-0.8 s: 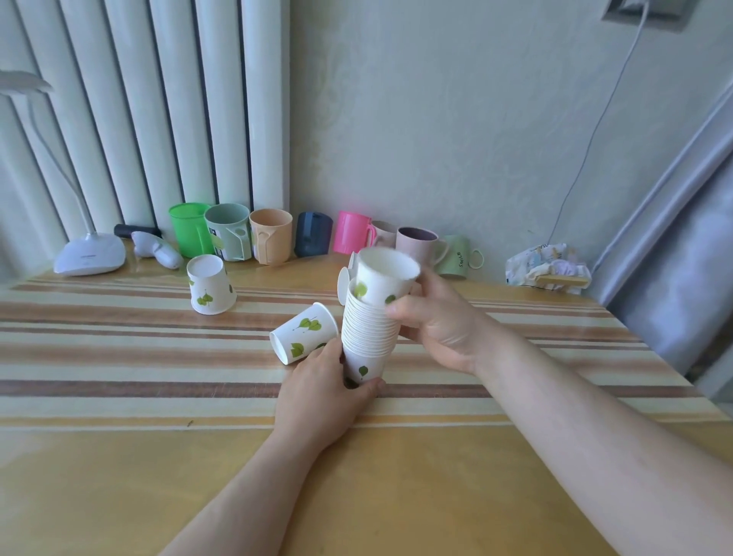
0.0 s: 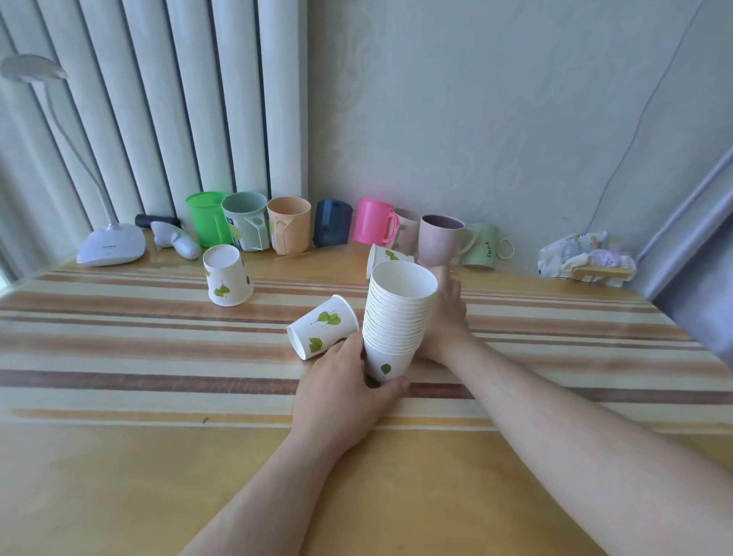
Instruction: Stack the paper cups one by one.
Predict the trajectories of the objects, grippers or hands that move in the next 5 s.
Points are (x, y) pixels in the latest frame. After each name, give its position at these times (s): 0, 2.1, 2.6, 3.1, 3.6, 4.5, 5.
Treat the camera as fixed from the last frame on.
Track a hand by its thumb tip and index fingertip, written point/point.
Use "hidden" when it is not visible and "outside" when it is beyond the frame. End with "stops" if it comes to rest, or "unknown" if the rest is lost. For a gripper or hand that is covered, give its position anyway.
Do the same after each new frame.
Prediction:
stack of white paper cups: (396, 322) (396, 319) (397, 317) (396, 314) (388, 340) (272, 338) (266, 337)
white paper cup with green leaves: (385, 259) hidden hidden (441, 235) (409, 269) hidden hidden
left hand: (403, 373)/(374, 357) (407, 377)/(378, 354) (408, 379)/(379, 355) (407, 374)/(377, 355) (414, 401)/(380, 358) (284, 415)/(265, 378) (285, 414)/(262, 373)

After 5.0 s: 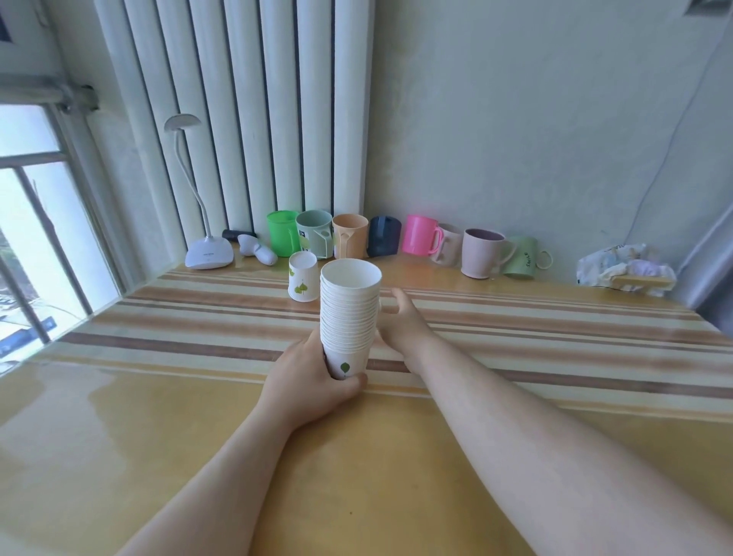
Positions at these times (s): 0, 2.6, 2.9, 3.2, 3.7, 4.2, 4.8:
stack of white paper cups: (348, 318) (340, 305) (339, 307) (336, 308) (475, 339) (480, 351) (479, 353)
white paper cup with green leaves: (304, 276) hidden (314, 289) (396, 303) (594, 239) (514, 265) (532, 294)
left hand: (364, 376)/(344, 347) (348, 362)/(322, 339) (349, 363)/(323, 340) (355, 366)/(329, 337) (483, 416)/(457, 369) (500, 417)/(468, 366) (500, 417)/(464, 368)

